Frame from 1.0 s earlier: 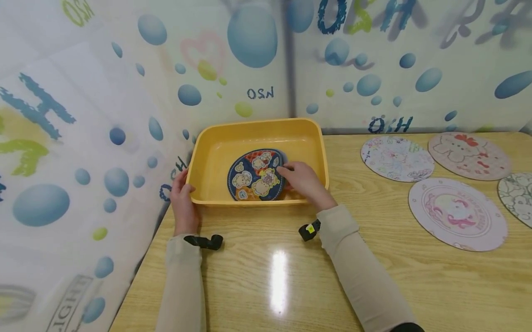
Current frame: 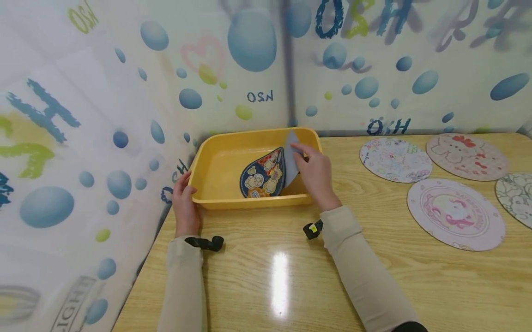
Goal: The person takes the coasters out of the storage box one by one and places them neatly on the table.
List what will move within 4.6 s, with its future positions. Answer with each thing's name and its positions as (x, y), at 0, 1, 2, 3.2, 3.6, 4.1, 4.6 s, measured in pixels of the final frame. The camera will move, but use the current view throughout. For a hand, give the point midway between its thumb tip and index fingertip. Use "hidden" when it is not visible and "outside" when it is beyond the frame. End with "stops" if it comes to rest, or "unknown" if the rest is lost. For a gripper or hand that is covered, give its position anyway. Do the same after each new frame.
plain gray round coaster: (290, 161) (321, 144) (345, 149) (335, 163) stops
right hand: (288, 148) (331, 133) (361, 141) (344, 158) (345, 154) (345, 152) (334, 137)

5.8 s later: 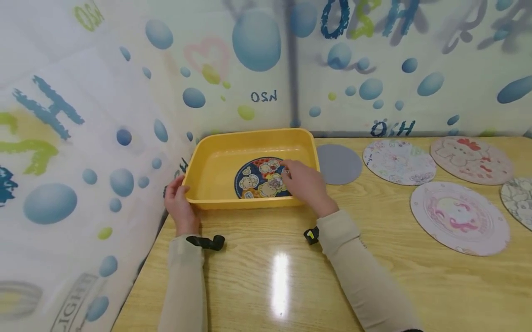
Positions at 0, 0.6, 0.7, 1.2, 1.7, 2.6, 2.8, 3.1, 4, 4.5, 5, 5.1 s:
navy blue cartoon coaster: (264, 179) (264, 179) (264, 179) (266, 181) (265, 182) (260, 179) (260, 177) (272, 168) (311, 155) (345, 175) (365, 189) (366, 191)
right hand: (280, 169) (274, 187) (274, 189) (275, 182) (274, 167) (274, 187) (273, 181) (278, 159) (330, 159) (365, 175) (386, 186) (386, 187)

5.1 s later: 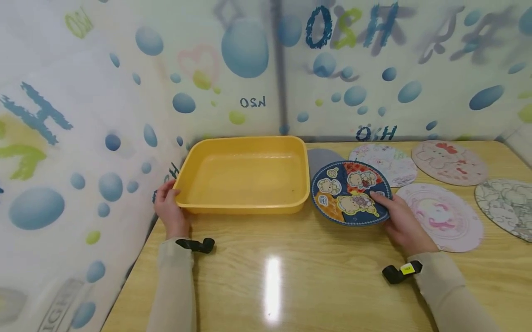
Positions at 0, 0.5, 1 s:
navy blue cartoon coaster: (351, 193) (347, 204) hidden

